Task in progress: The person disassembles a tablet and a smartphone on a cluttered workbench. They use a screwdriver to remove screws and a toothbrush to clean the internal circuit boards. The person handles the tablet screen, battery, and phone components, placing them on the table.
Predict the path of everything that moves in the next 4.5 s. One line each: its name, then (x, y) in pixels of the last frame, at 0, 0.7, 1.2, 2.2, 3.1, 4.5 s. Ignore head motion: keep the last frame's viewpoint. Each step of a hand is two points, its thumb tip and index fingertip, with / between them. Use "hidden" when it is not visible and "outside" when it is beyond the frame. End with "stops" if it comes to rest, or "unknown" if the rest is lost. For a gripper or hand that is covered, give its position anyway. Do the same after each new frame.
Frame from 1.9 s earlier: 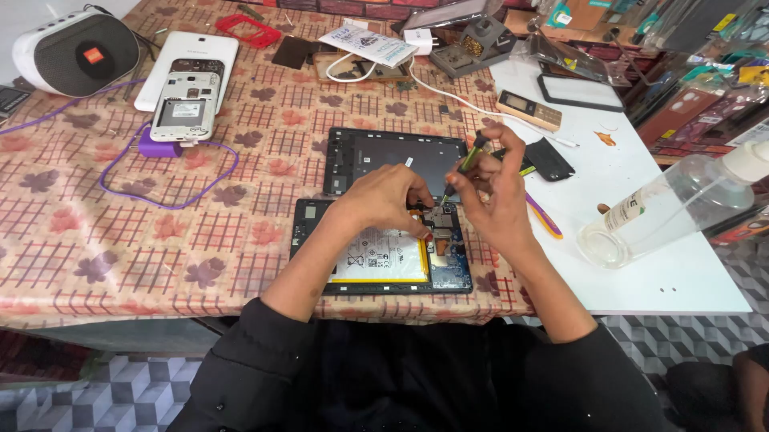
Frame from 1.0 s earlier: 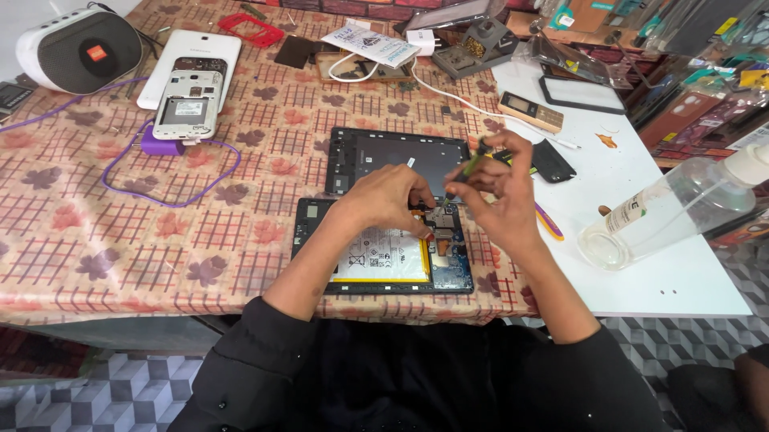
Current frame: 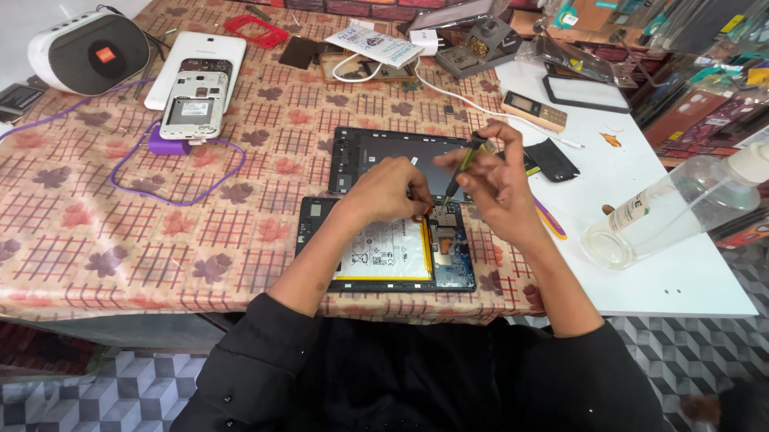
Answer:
black and green screwdriver: (461, 169) (465, 172) (471, 168) (468, 174) (443, 126) (470, 164)
left hand: (422, 209)/(425, 206) (420, 212)/(423, 208) (422, 214)/(421, 206) (423, 218)/(417, 209) (384, 104)/(383, 93) (430, 182)/(432, 177)
right hand: (461, 180)/(482, 142) (443, 182)/(487, 141) (463, 182)/(493, 140) (452, 187)/(490, 144) (431, 144)/(467, 80) (456, 177)/(494, 121)

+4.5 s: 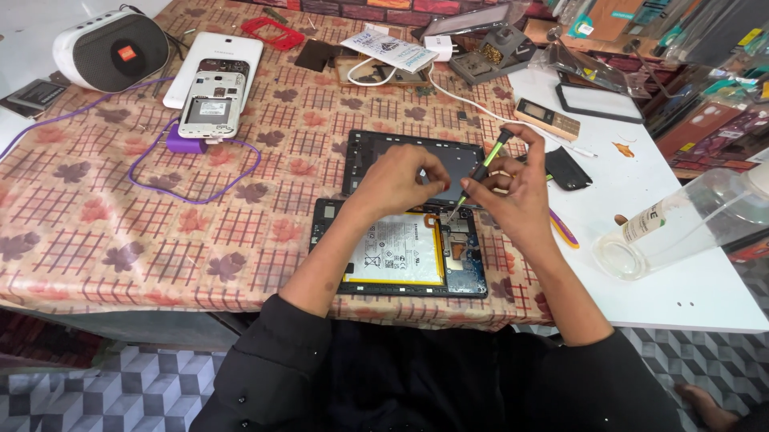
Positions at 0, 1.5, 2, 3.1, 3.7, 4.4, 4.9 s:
black and green screwdriver: (482, 170) (473, 176) (473, 176) (466, 184) (469, 183) (476, 179) (477, 181)
left hand: (441, 187)/(443, 182) (431, 217)/(442, 214) (432, 219)/(442, 214) (434, 220)/(434, 208) (423, 175)/(430, 172) (421, 176)/(427, 171) (413, 169)/(419, 167)
right hand: (467, 183)/(507, 128) (457, 192)/(497, 132) (456, 192)/(498, 132) (445, 196)/(482, 152) (461, 189)/(490, 156) (459, 198)/(501, 150) (460, 199)/(498, 156)

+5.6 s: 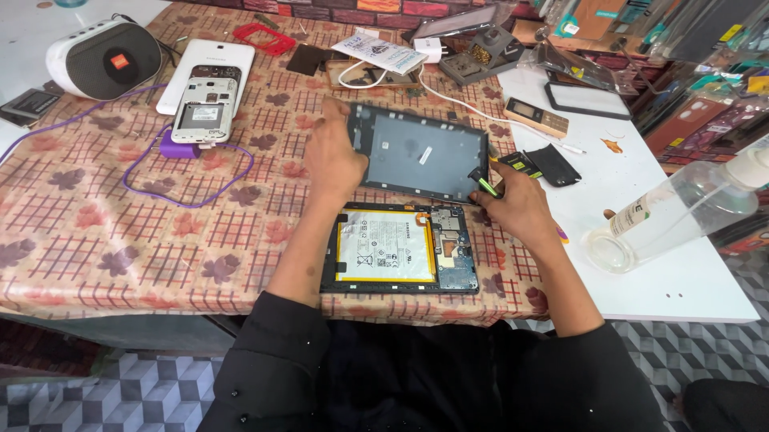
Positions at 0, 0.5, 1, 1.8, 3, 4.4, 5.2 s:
black and green screwdriver: (487, 187) (514, 172) (512, 155) (442, 135) (499, 176) (501, 192) (500, 193)
grey tablet back cover: (416, 154) (433, 138) (415, 130) (393, 121) (391, 133) (388, 150) (388, 150)
left hand: (357, 148)/(343, 98) (363, 134)/(359, 92) (352, 131)/(337, 90) (335, 130)/(296, 64) (334, 136)/(302, 85) (334, 161)/(300, 105) (335, 162)/(306, 113)
right hand: (475, 197)/(493, 166) (502, 160)/(503, 174) (497, 169)/(524, 99) (434, 138)/(472, 91) (496, 185)/(541, 143) (502, 202)/(542, 160) (499, 202)/(540, 161)

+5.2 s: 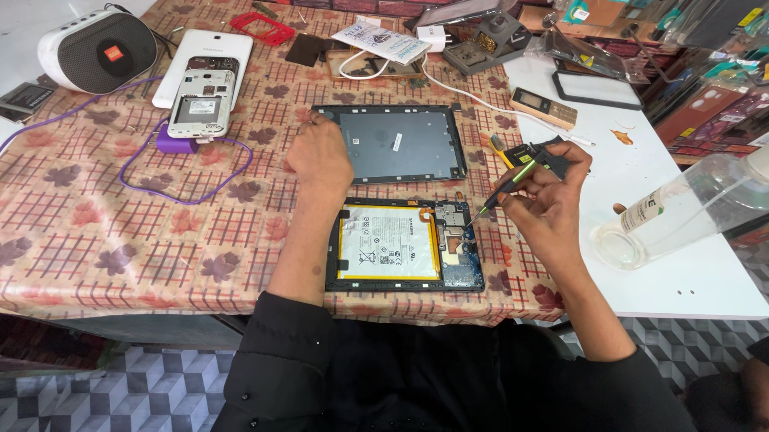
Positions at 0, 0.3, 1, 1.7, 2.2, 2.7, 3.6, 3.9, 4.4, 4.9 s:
black and green screwdriver: (506, 187) (505, 188) (503, 189) (495, 192) (489, 188) (499, 187) (486, 186) (494, 185) (492, 188) (484, 195)
grey tablet back cover: (390, 143) (391, 143) (393, 144) (411, 132) (409, 134) (408, 133) (402, 151) (403, 148) (399, 156) (399, 156)
left hand: (337, 156)/(306, 105) (337, 157)/(304, 101) (339, 153)/(304, 90) (353, 136)/(324, 73) (352, 137)/(330, 90) (351, 137)/(330, 91) (341, 153)/(328, 115) (345, 154)/(325, 104) (428, 197)/(442, 189) (442, 217)/(451, 217)
right hand: (505, 196)/(548, 154) (502, 201)/(545, 157) (496, 193)/(535, 158) (469, 204)/(521, 164) (487, 198)/(510, 157) (473, 200)/(524, 159) (489, 200)/(511, 159) (481, 195)/(519, 158) (485, 200)/(515, 157) (487, 203)/(500, 166)

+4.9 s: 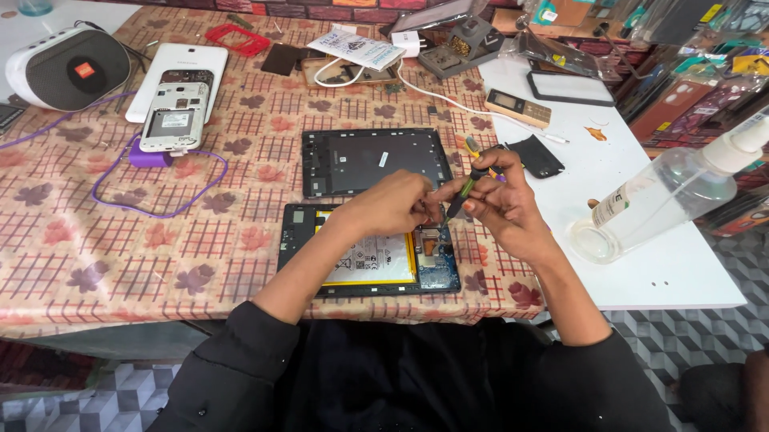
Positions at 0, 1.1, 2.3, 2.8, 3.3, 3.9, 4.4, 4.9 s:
black and green screwdriver: (461, 196) (460, 189) (462, 192) (476, 193) (478, 188) (476, 190) (481, 194) (521, 179)
grey tablet back cover: (375, 161) (375, 161) (375, 161) (375, 161) (377, 161) (386, 147) (357, 183) (369, 231)
left hand: (423, 219)/(432, 219) (429, 222)/(437, 220) (431, 222)/(437, 220) (418, 174)/(429, 164) (368, 200)/(339, 101) (322, 138)/(325, 124) (274, 220)/(279, 206) (307, 272)/(316, 257)
right hand: (465, 204)/(475, 167) (452, 197)/(479, 161) (457, 209)/(480, 167) (462, 198)/(504, 162) (463, 203)/(504, 162) (457, 207)/(503, 164) (461, 203)/(512, 167) (508, 183)/(524, 142)

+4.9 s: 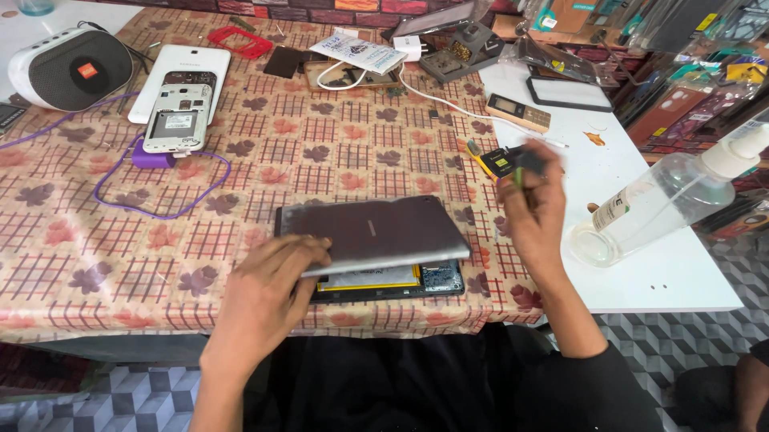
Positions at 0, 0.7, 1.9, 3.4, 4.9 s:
black and green screwdriver: (521, 182) (466, 220) (451, 228) (528, 283) (492, 263)
grey tablet back cover: (371, 233) (378, 247) (377, 254) (418, 264) (368, 248)
tablet body with battery: (371, 280) (371, 280) hidden (401, 280) (359, 259)
left hand: (310, 273)/(319, 259) (330, 312)/(331, 276) (343, 294)/(322, 228) (340, 293)/(349, 273) (264, 304)/(291, 258)
right hand: (509, 187)/(525, 147) (441, 245)/(438, 201) (448, 242)/(434, 211) (516, 266)/(514, 248) (485, 270)/(476, 239)

